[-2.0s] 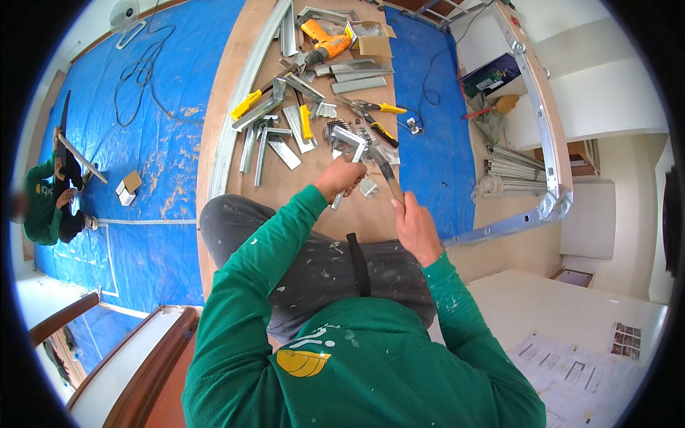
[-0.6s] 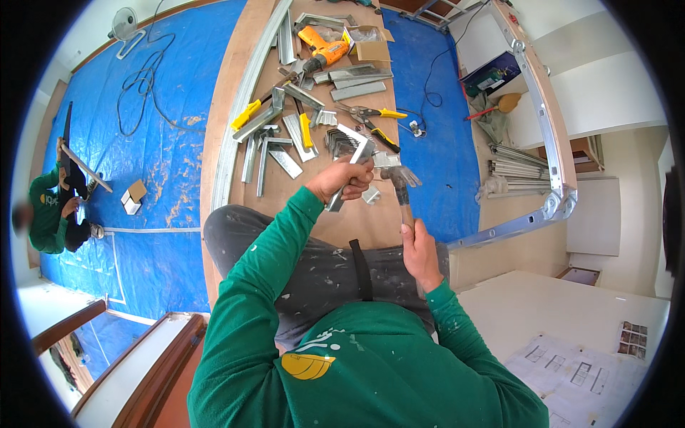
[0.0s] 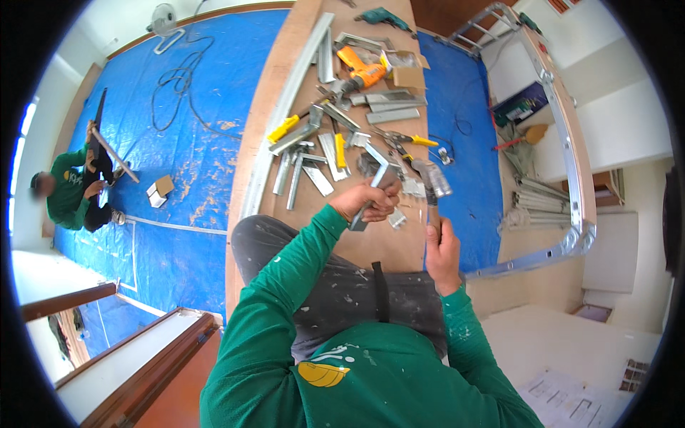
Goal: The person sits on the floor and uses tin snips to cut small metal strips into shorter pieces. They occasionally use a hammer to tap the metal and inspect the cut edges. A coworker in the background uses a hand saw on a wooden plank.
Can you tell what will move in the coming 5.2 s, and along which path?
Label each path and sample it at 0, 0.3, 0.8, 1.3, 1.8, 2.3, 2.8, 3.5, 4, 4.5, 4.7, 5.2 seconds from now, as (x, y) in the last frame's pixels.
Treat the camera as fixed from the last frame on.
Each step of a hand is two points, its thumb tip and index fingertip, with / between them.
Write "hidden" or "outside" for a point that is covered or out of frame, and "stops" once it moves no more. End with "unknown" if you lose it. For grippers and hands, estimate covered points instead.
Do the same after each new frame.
claw hammer with wooden handle: (432, 205) (454, 167) (470, 152) (490, 148) (434, 197) (406, 191) (403, 194) stops
L-shaped metal bracket: (380, 173) (387, 175) (386, 178) (388, 181) (385, 160) stops
left hand: (390, 203)/(384, 194) (390, 191)/(384, 189) (385, 193)/(377, 188) (383, 193)/(376, 187) (386, 167)/(373, 160) (404, 167)/(385, 166) (404, 165)/(389, 159) (401, 162)/(389, 163) (400, 160)/(388, 168) stops
right hand: (431, 224)/(430, 225) (461, 175)/(451, 189) (471, 149)/(467, 169) (493, 142)/(484, 162) (432, 204)/(432, 211) (402, 201)/(408, 192) (399, 201)/(402, 193) stops

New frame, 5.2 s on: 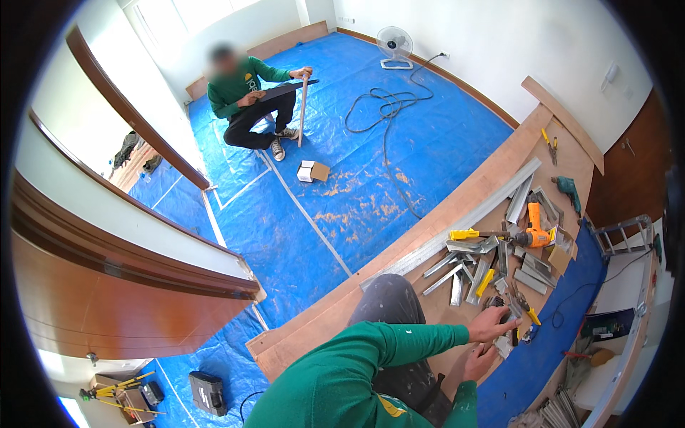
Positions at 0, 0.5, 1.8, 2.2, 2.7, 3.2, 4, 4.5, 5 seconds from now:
L-shaped metal bracket: (510, 318) (511, 318) (510, 317) (511, 320) (511, 318) (509, 313) (513, 299) stops
left hand: (520, 322)/(505, 321) (520, 321)/(510, 318) (521, 323)/(510, 316) (521, 324)/(510, 319) (521, 325)/(510, 318) (519, 319)/(508, 311) (522, 302)/(508, 293) (522, 307)/(514, 302) (522, 305)/(512, 298)

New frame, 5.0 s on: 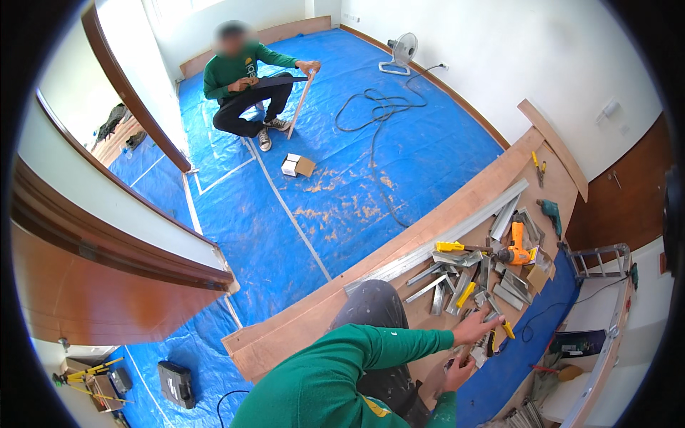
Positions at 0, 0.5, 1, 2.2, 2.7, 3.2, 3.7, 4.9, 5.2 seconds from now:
L-shaped metal bracket: (492, 316) (494, 312) (490, 316) (492, 319) (492, 315) (489, 318) (485, 323) (511, 351) (508, 360)
left hand: (502, 320)/(492, 313) (505, 318)/(493, 315) (500, 320)/(484, 322) (501, 322)/(484, 329) (501, 319)/(484, 326) (497, 319)/(480, 328) (495, 323)/(478, 330) (516, 369)/(511, 360) (508, 375)/(501, 361)
right hand: (460, 356)/(469, 355) (473, 397)/(483, 397) (440, 404)/(447, 404) (435, 407)/(439, 407) (434, 407)/(437, 405) (435, 407)/(438, 405) (452, 394)/(445, 387) (488, 379)/(490, 365) (486, 386)/(474, 374)

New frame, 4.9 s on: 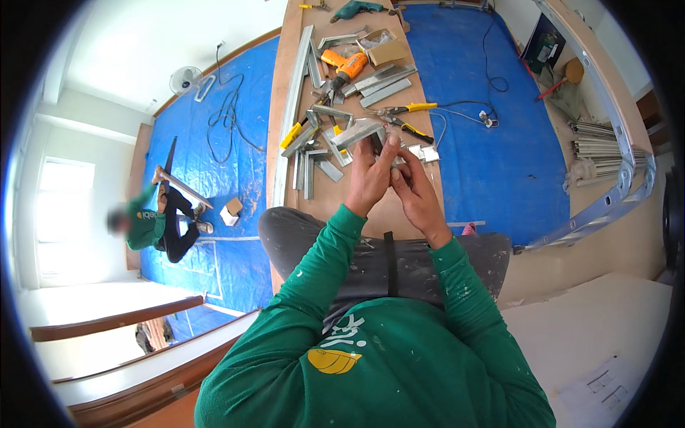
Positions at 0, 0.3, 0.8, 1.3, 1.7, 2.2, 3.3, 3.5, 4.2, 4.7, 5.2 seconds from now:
L-shaped metal bracket: (372, 131) (384, 138) (379, 176) (381, 195) (370, 207) (379, 199) (295, 146) (305, 147) (306, 153) stops
left hand: (393, 135)/(389, 134) (400, 146)/(391, 144) (351, 162)/(341, 148) (366, 182)/(363, 155) (342, 177)/(376, 167) (353, 178)/(380, 175) (299, 155)/(291, 152) (305, 156)/(296, 152) (315, 157)/(305, 157) (316, 158)/(303, 159) (320, 154)/(302, 143)
right hand: (394, 172)/(392, 158) (398, 178)/(385, 181) (401, 182)/(365, 196) (401, 200)/(367, 216) (389, 209)/(360, 227) (391, 205)/(368, 218) (397, 215)/(396, 212) (400, 215)/(399, 214) (405, 213)/(404, 214) stops

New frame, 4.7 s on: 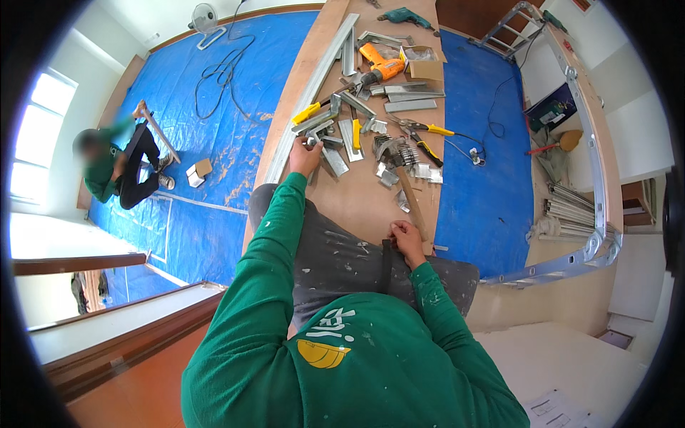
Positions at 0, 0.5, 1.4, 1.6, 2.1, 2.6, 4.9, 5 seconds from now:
galvanized metal channel strip: (406, 89) (406, 89) (406, 89) (406, 89) (404, 94) (404, 88) (364, 127) (365, 126)
left hand: (321, 143)/(305, 139) (330, 141)/(317, 123) (345, 133)/(331, 118) (349, 131)/(337, 116) (353, 132)/(342, 118) (354, 133)/(345, 120) (374, 144)/(372, 123) (373, 143)/(371, 121)
right hand: (392, 224)/(389, 226) (394, 224)/(392, 227) (419, 111)/(422, 102) (417, 104)/(416, 91) (419, 104)/(415, 89) (412, 98)/(414, 88) unknown

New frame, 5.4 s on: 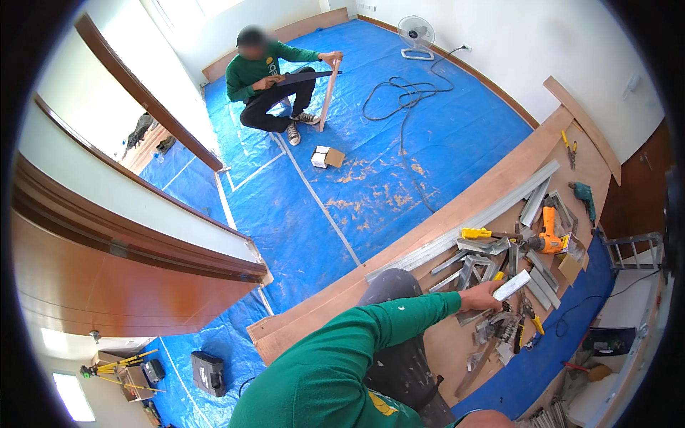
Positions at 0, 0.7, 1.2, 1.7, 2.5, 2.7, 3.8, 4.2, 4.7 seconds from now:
galvanized metal channel strip: (504, 290) (505, 292) (504, 290) (506, 294) (503, 303) (493, 292) (494, 293) (502, 330) (500, 333)
left hand: (499, 310)/(507, 289) (498, 311)/(509, 290) (498, 310)/(507, 287) (499, 314)/(510, 294) (493, 320)/(495, 293) (490, 303)/(494, 286) (492, 302)/(496, 290) (488, 339)/(506, 324) (490, 347)/(503, 330)
right hand: outside outside (540, 409)/(494, 407) (497, 373)/(498, 373) (401, 374)/(408, 374) (400, 383)/(406, 381) (491, 397)/(491, 395) (483, 364)/(491, 363) (486, 355)/(498, 355)

